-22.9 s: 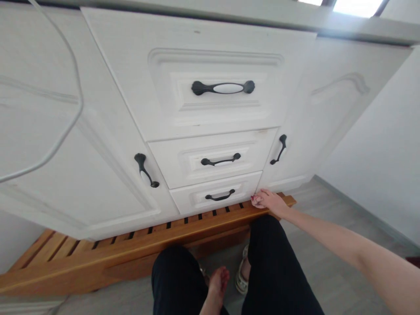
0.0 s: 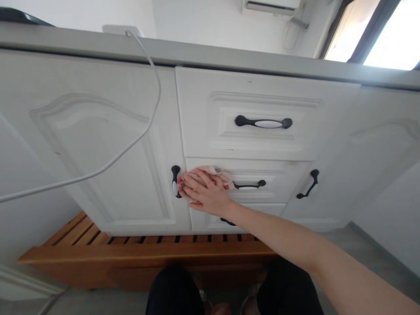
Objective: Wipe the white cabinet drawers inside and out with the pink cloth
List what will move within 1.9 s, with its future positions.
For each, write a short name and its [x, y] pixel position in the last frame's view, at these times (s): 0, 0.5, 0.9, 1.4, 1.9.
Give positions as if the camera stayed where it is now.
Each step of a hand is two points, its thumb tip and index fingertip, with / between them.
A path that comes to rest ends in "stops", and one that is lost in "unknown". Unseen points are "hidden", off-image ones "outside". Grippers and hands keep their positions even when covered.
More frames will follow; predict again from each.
pink cloth: [207, 179] [258, 195] [293, 201] [244, 183] [286, 181]
right hand: [191, 201]/[183, 185] [255, 201]/[241, 203] [288, 207]/[276, 205] [233, 191]/[227, 189] [278, 188]/[273, 188]

